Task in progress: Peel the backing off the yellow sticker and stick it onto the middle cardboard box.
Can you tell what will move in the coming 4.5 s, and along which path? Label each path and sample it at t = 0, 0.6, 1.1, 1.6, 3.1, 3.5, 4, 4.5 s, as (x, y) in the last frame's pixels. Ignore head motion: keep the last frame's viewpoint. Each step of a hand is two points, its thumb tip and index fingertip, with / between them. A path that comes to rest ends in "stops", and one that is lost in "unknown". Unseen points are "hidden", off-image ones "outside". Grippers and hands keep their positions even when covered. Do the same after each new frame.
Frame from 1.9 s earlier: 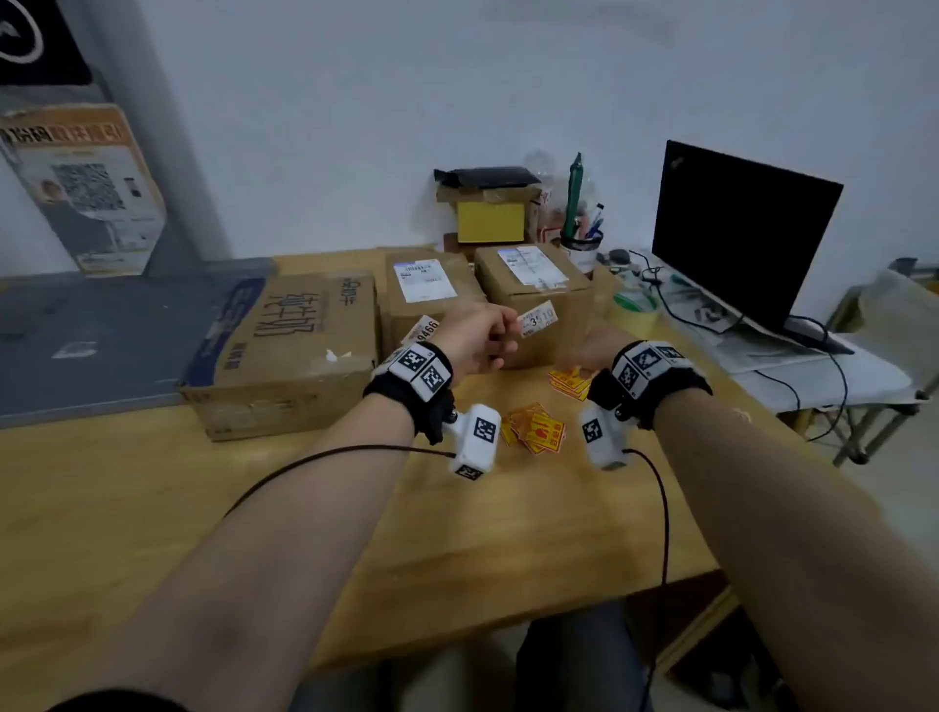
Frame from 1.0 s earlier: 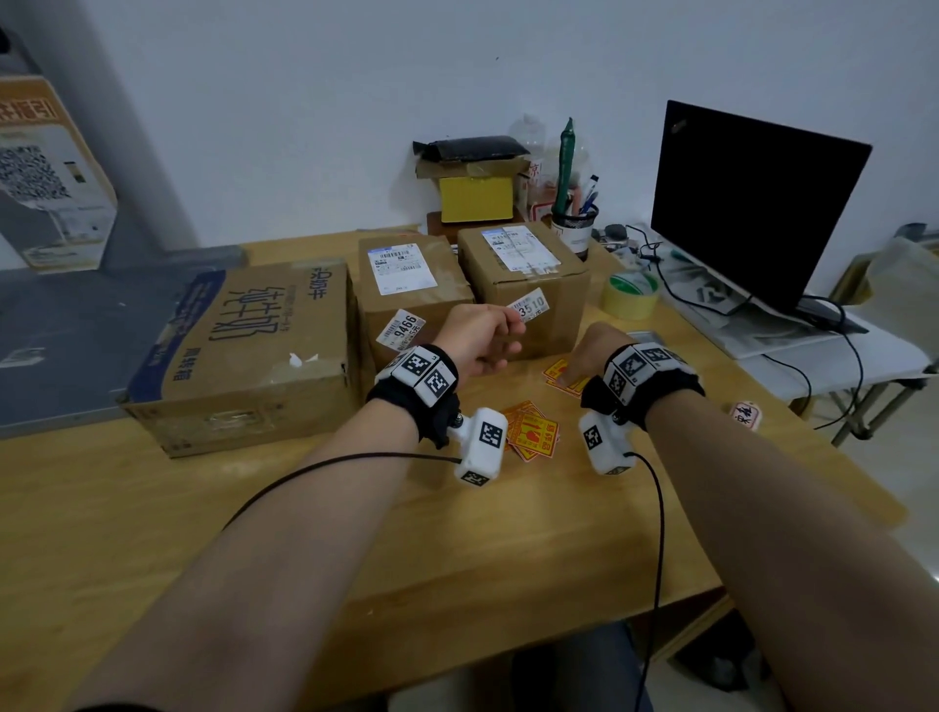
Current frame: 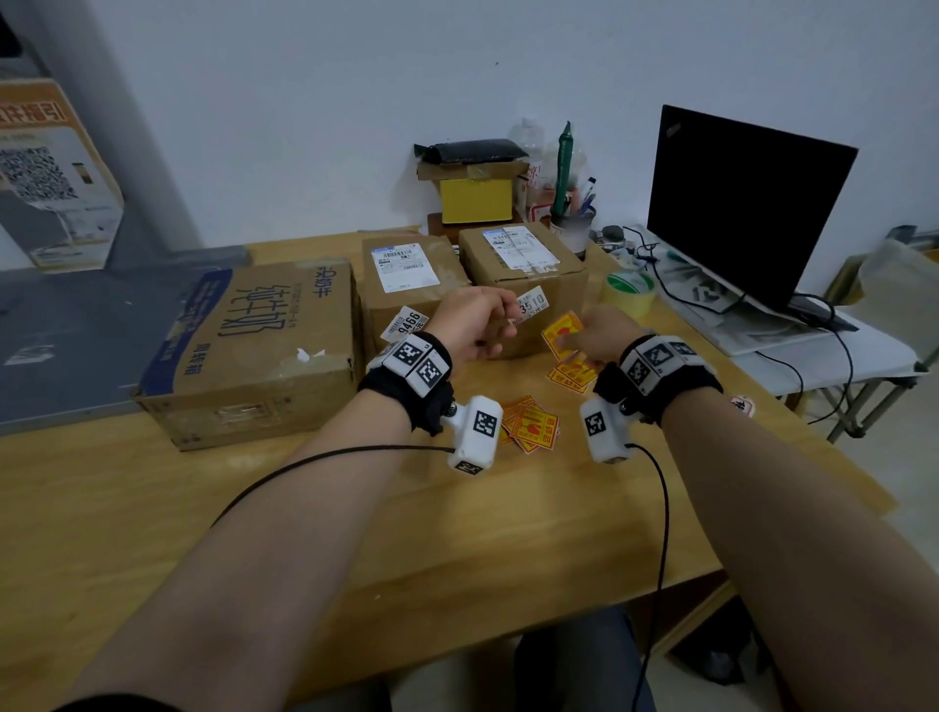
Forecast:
yellow fragile sticker: (562, 335) (442, 247) (420, 260) (419, 249) (419, 248) (453, 225) (444, 235) (426, 263)
white sticker backing paper: hidden hidden hidden hidden (406, 243) (410, 238) (448, 343) (456, 388)
left hand: (495, 316)/(519, 302) (412, 238)/(423, 250) (407, 254)/(415, 261) (404, 247)/(417, 249) (402, 252)/(406, 264) (389, 252)/(387, 265) (436, 323)/(443, 332) (413, 268)/(415, 278)
right hand: (561, 340)/(572, 348) (445, 244)/(447, 246) (421, 249)/(423, 254) (424, 241)/(424, 245) (435, 236)/(434, 244) (476, 218)/(471, 218) (464, 217)/(460, 225) (438, 247)/(434, 227)

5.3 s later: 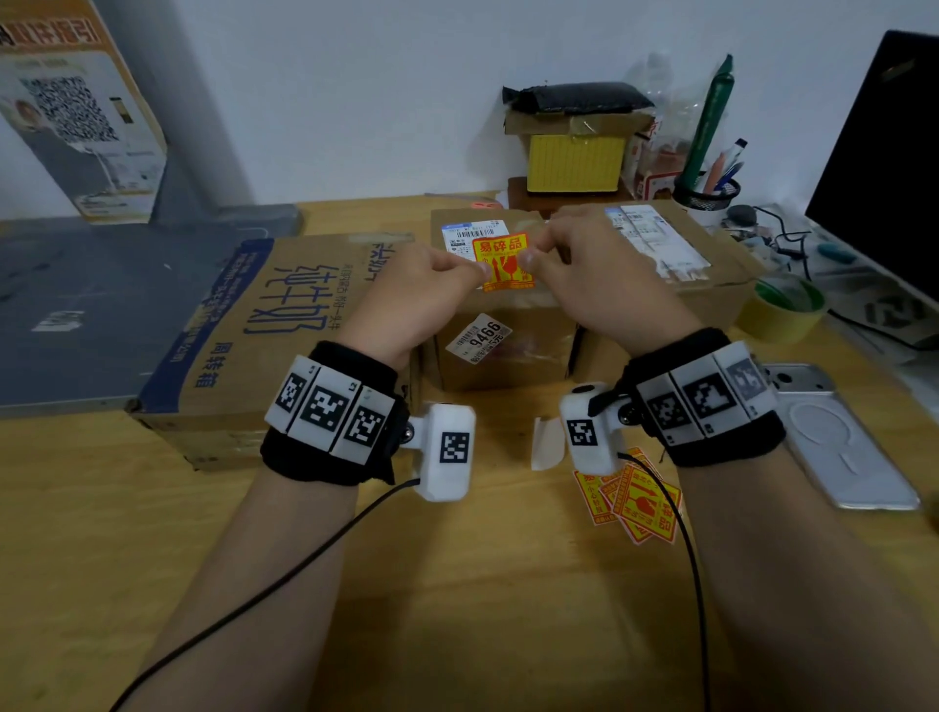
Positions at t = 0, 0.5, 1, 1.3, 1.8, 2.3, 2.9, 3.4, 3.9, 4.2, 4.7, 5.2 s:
yellow fragile sticker: (503, 263) (502, 295) (500, 308) (500, 309) (499, 312) stops
left hand: (493, 262)/(503, 272) (480, 279)/(484, 301) (509, 299)/(484, 321) (510, 301)/(485, 323) (487, 301)/(463, 311) (499, 307)/(466, 323) (434, 266)/(457, 304) (436, 274)/(465, 304) (437, 272)/(464, 307) (465, 241)/(463, 304) stops
right hand: (513, 250)/(527, 272) (511, 275)/(528, 296) (513, 286)/(537, 300) (511, 287)/(535, 294) (511, 295)/(533, 303) (502, 296)/(547, 302) (473, 259)/(467, 308) (478, 270)/(481, 322) (491, 273)/(503, 307) (498, 272)/(513, 298) (517, 272)/(543, 316) (501, 297)/(523, 328)

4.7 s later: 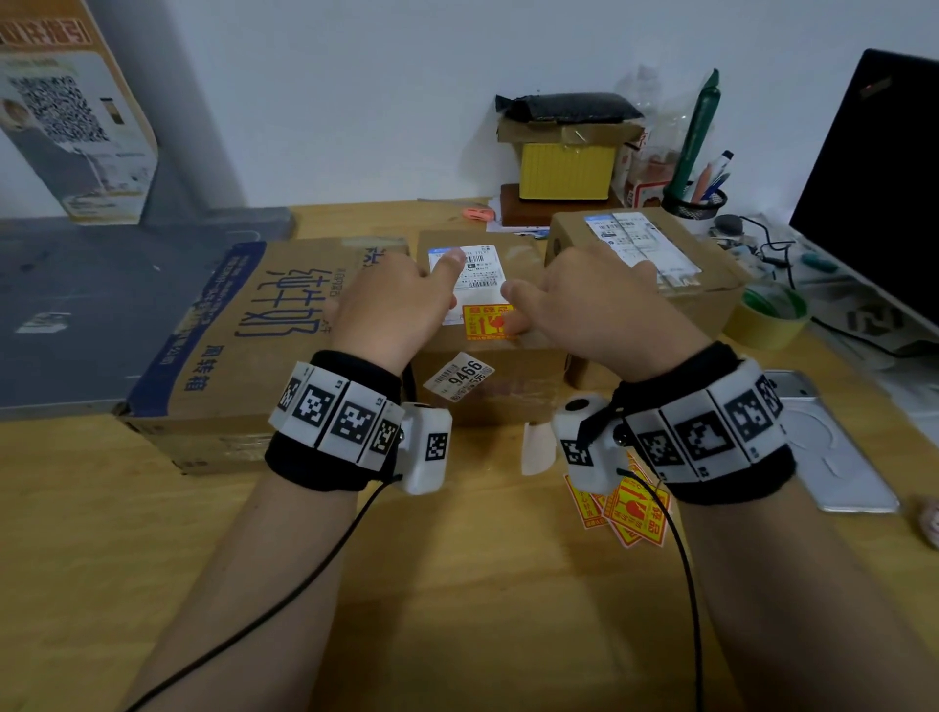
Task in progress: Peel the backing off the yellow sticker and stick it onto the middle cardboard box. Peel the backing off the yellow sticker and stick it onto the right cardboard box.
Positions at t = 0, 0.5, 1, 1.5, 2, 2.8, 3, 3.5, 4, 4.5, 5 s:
small cardboard box labeled 9466: (486, 330) (486, 330) (486, 330) (469, 247) (469, 221) stops
small cardboard box labeled 3510: (653, 280) (653, 280) (653, 280) (653, 280) (646, 303) (528, 368) (503, 388) (510, 370) stops
yellow fragile sticker: (490, 321) (490, 321) (490, 321) (475, 230) stops
yellow fragile sticker: hidden hidden hidden hidden hidden hidden hidden (693, 436) (693, 436) (690, 437) (697, 378)
left hand: (455, 244)/(450, 309) (462, 246)/(455, 314) (414, 212)/(439, 262) (418, 215)/(447, 256) (633, 258)/(606, 266) (458, 311)/(474, 351) (440, 333)/(454, 362) (554, 302)/(577, 312) (657, 314)/(681, 328) (668, 319)/(690, 332) (643, 306)/(667, 318)
right hand: (510, 278)/(535, 322) (493, 303)/(515, 333) (471, 306)/(461, 322) (497, 261)/(479, 262) (662, 284)/(680, 274) (576, 326)/(583, 305) (544, 353)/(551, 334) (671, 364)/(677, 380) (675, 445)/(726, 433) (682, 443)/(714, 428) (686, 382)/(711, 404)

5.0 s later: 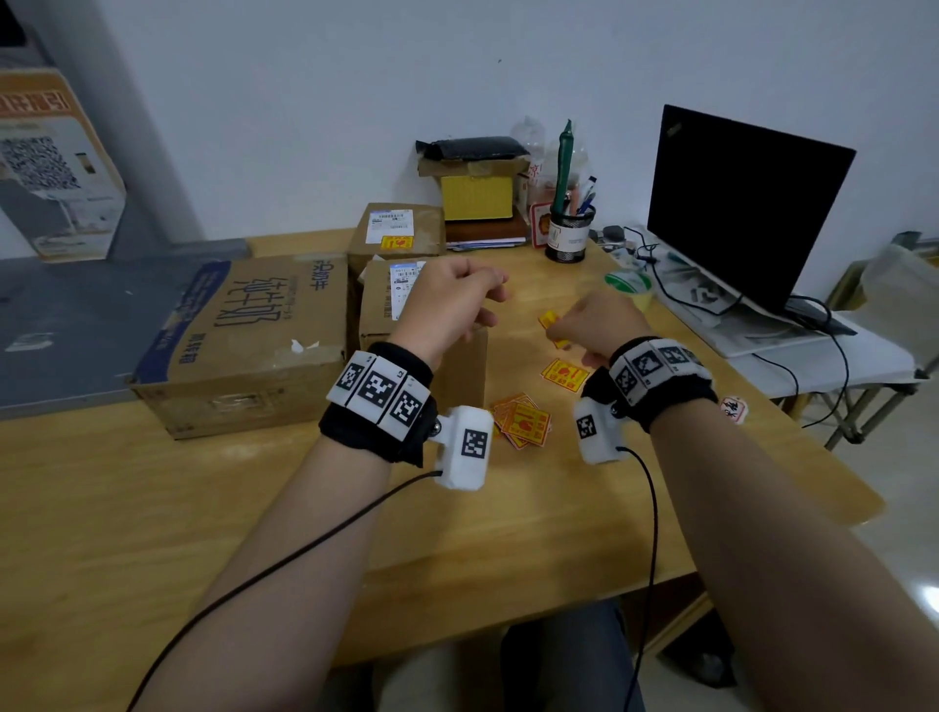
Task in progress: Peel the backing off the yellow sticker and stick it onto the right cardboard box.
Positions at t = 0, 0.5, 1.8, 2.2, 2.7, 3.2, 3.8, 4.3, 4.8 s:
yellow fragile sticker: (553, 326) (429, 244) (409, 238) (411, 238) (413, 250) (409, 250) (408, 226) (454, 184) (542, 212)
white sticker backing paper: hidden hidden hidden hidden hidden hidden (388, 221) (391, 229) (533, 305)
left hand: (493, 269)/(508, 276) (439, 226)/(446, 246) (390, 224)/(404, 227) (392, 223)/(405, 224) (398, 227)/(412, 233) (401, 234)/(413, 240) (373, 233)/(383, 242) (376, 236)/(388, 246) (519, 293)/(523, 301)
right hand: (550, 332)/(568, 346) (439, 249)/(451, 239) (409, 230)/(407, 235) (414, 229)/(411, 235) (400, 222)/(409, 236) (402, 225)/(411, 243) (437, 216)/(432, 223) (479, 189)/(476, 190) (567, 213)/(564, 217)

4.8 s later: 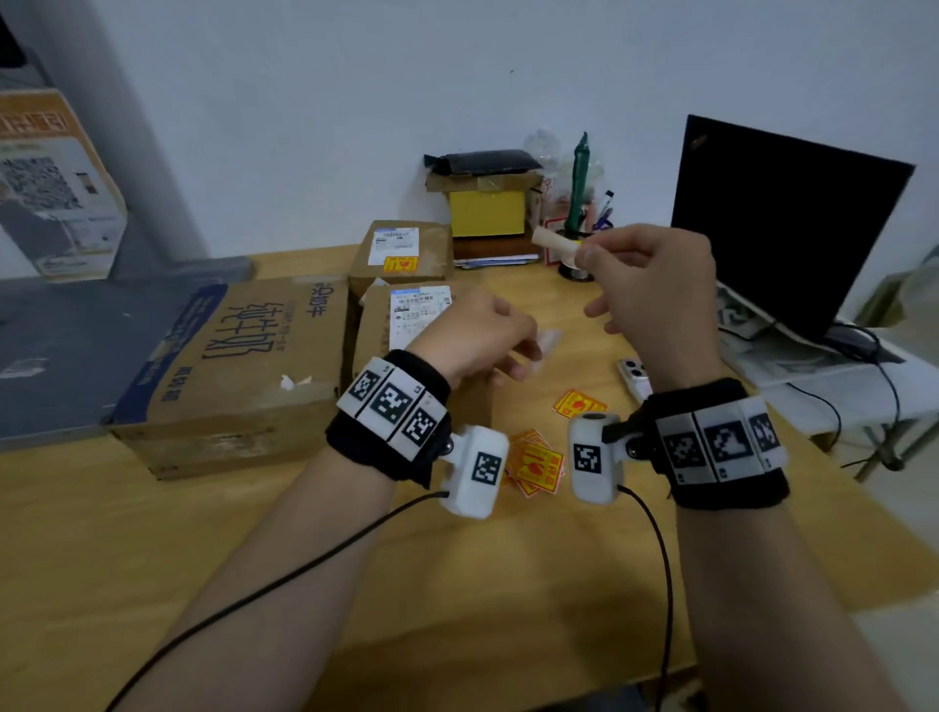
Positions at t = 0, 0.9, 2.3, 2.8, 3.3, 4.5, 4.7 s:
yellow fragile sticker: (555, 241) (527, 280) (414, 298) (412, 303) (421, 334) (423, 347) (422, 347)
white sticker backing paper: (544, 345) hidden (563, 486) (563, 486) (563, 486) hidden hidden
left hand: (529, 327)/(534, 336) (502, 317)/(520, 320) (387, 279)/(398, 291) (391, 286)/(400, 296) (404, 317)/(401, 325) (407, 335)/(402, 348) (408, 337)/(402, 349)
right hand: (584, 240)/(580, 245) (548, 282)/(547, 283) (437, 284)/(439, 300) (448, 290)/(449, 309) (448, 313)/(457, 337) (442, 332)/(453, 348) (440, 334)/(451, 349)

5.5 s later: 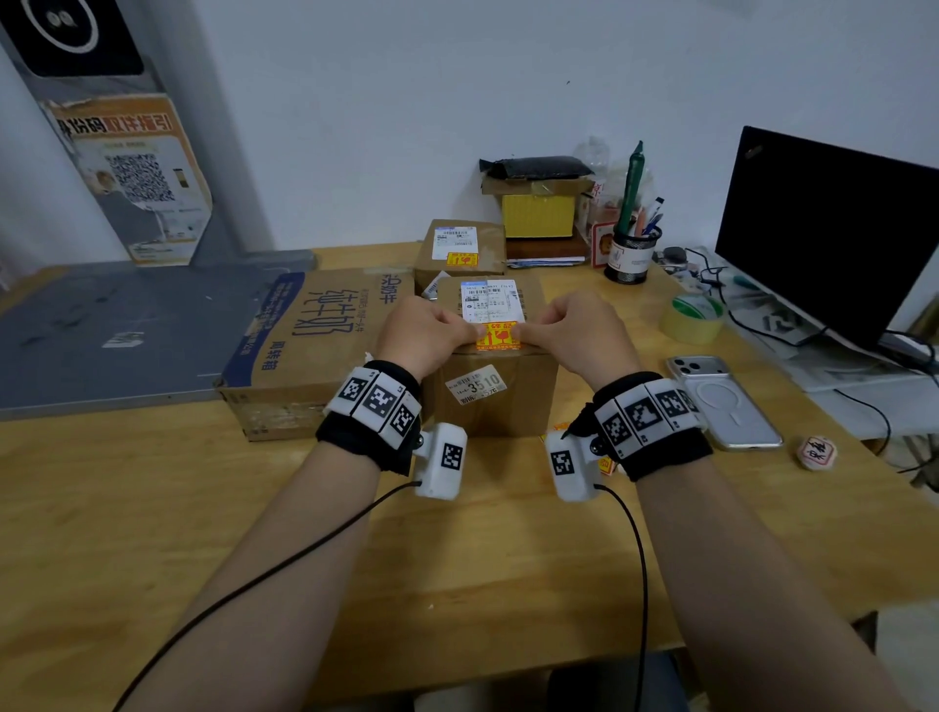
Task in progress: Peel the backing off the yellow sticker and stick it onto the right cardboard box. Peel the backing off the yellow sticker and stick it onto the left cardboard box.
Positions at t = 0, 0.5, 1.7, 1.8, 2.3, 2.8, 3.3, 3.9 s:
small cardboard box labeled 3510: (489, 357) (489, 357) (489, 357) (489, 357) (489, 357) (489, 357) (509, 326) (589, 296)
yellow fragile sticker: (497, 336) (496, 336) (496, 336) (496, 336) (496, 336) (496, 336) (519, 317) (597, 275)
left hand: (484, 324)/(475, 336) (450, 292)/(476, 318) (451, 295)/(475, 318) (452, 297)/(477, 318) (451, 299)/(476, 321) (453, 306)/(475, 316) (452, 310)/(475, 306) (554, 282)/(554, 269)
right hand: (514, 329)/(537, 338) (500, 297)/(473, 334) (526, 297)/(492, 337) (529, 297)/(496, 327) (539, 303)/(522, 338) (539, 307)/(524, 341) (565, 320)/(555, 343) (615, 287)/(634, 279)

